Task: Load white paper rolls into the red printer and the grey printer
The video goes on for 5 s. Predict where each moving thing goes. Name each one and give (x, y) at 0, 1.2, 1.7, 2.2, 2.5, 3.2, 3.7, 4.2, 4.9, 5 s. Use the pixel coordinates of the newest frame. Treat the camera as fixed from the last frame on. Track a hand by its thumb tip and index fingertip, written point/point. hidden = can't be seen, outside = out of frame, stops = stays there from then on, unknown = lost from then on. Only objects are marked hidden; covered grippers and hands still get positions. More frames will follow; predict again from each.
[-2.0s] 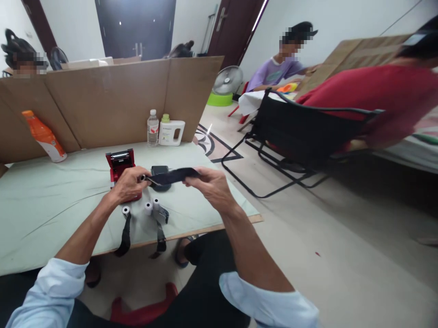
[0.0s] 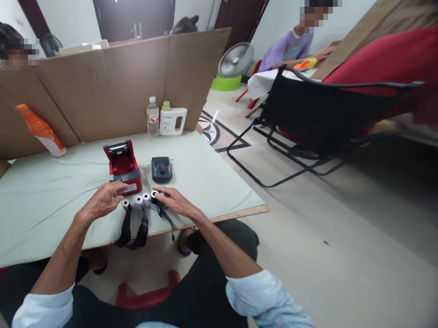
paper roll with wide black tail: (126, 204) (118, 203) (123, 215) (122, 218) (127, 213) (126, 218) (127, 216) (129, 214) (132, 214) (133, 213)
left hand: (121, 198)/(132, 189) (116, 207)/(121, 201) (121, 225)/(118, 209) (114, 230)/(128, 210) (129, 229)/(129, 196) (123, 232)/(138, 203) (124, 230)/(138, 195) (131, 231)/(135, 195) (134, 234)/(139, 197) (131, 233)/(132, 189)
right hand: (154, 195)/(150, 190) (124, 199)/(120, 200) (126, 207)/(121, 215) (122, 217)/(123, 220) (131, 211)/(129, 218) (127, 217)/(130, 220) (129, 212)/(133, 220) (131, 209)/(131, 215) (134, 212)/(132, 216) (136, 211)/(131, 215)

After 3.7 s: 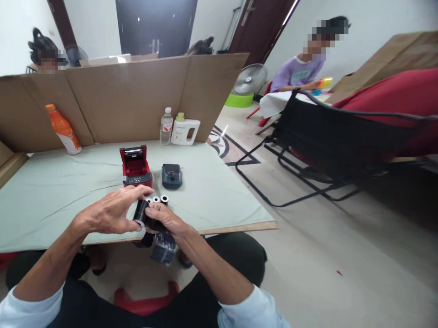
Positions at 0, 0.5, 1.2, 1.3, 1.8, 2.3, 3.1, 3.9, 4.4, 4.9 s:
paper roll with wide black tail: (141, 213) (143, 211) (148, 211) (149, 210) (147, 209) (145, 213) (138, 209) (138, 192) (135, 171) (137, 173)
left hand: (139, 225)/(155, 193) (148, 225)/(153, 193) (150, 228)/(158, 194) (150, 226)/(152, 187) (148, 224)/(151, 190) (146, 226)/(150, 196) (139, 225)/(139, 194) (128, 196)/(137, 187) (127, 170)/(133, 165) (127, 171)/(135, 166)
right hand: (146, 208)/(146, 218) (149, 205)/(146, 212) (152, 208)/(147, 213) (154, 206)/(146, 212) (152, 207)/(145, 212) (149, 210)/(144, 215) (143, 206)/(143, 214) (135, 190)/(132, 191) (139, 186)/(137, 180) (139, 186)/(136, 181)

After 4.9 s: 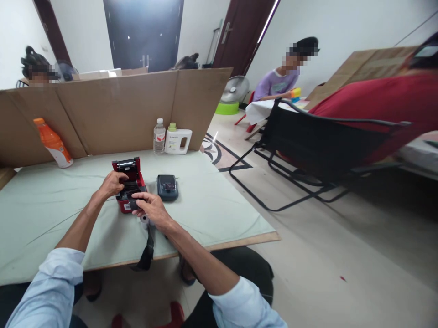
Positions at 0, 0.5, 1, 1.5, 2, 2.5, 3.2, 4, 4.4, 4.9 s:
red printer: (130, 186) (129, 185) (129, 190) (130, 190) (130, 191) (131, 191) (131, 191) (92, 192) (83, 198) (83, 197)
left hand: (121, 186)/(129, 180) (116, 172)/(113, 159) (119, 200)/(122, 186) (120, 204)/(123, 189) (121, 205)/(124, 189) (122, 205)/(125, 189) (122, 206)/(121, 188) (88, 208)/(82, 188) (81, 213)/(70, 193) (85, 233)/(73, 215)
right hand: (133, 202)/(131, 197) (129, 207)/(125, 202) (129, 211)/(126, 206) (129, 212)/(126, 207) (140, 198)/(140, 186) (140, 199)/(140, 187) (141, 203)/(142, 186) (97, 211)/(100, 194) (97, 210)/(97, 196) (176, 204)/(171, 202)

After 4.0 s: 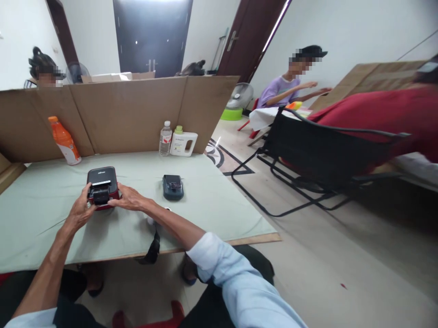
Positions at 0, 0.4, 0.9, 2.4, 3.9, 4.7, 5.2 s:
red printer: (103, 187) (95, 192) stops
left hand: (98, 203)/(92, 183) (90, 207)/(80, 187) (94, 226)/(83, 208) (143, 250)/(139, 240) (138, 248)/(139, 250) (139, 216)/(137, 210) (169, 198)/(168, 188)
right hand: (107, 204)/(110, 189) (107, 204)/(107, 191) (183, 202)/(177, 200) (181, 215)/(177, 218) (182, 214)/(178, 217) (183, 204)/(180, 200) (179, 193)/(177, 189)

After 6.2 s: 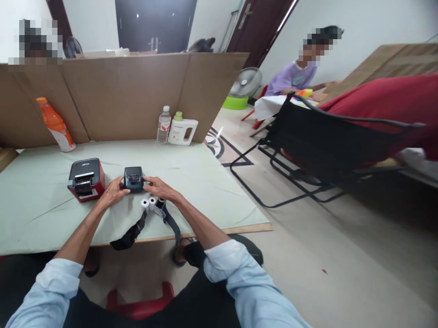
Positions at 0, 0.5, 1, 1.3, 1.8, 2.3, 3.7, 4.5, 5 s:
left hand: (129, 190)/(128, 178) (129, 190)/(124, 174) (131, 193)/(129, 166) (132, 193)/(131, 165) (132, 194)/(128, 166) (130, 192)/(127, 178) (123, 177)/(127, 179) (124, 177)/(125, 174) (126, 177)/(125, 170)
right hand: (142, 187)/(138, 180) (144, 185)/(140, 181) (155, 198)/(151, 198) (155, 198)/(151, 200) (156, 197)/(152, 198) (148, 188)/(143, 181) (141, 193)/(139, 178) stops

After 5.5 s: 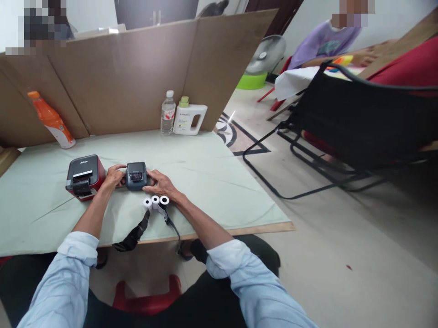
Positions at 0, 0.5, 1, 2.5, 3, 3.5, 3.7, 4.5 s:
small grey printer: (136, 175) (136, 176) (136, 175) (135, 173) (136, 172) (136, 172) (136, 171) (140, 161)
small dark printed paper roll: hidden hidden hidden (136, 172) (136, 172) (135, 166) (134, 160) (168, 175)
left hand: (126, 175)/(126, 166) (127, 174)/(126, 165) (126, 174)/(127, 163) (131, 151)/(130, 158) (125, 178)/(134, 168) (129, 167)/(136, 167) (132, 159)/(134, 162) (167, 178)/(163, 178)
right hand: (143, 189)/(142, 172) (143, 189)/(142, 172) (143, 188)/(142, 172) (143, 188)/(142, 171) (142, 188)/(142, 171) (143, 187)/(142, 171) (146, 180)/(145, 167) (172, 170)/(174, 175)

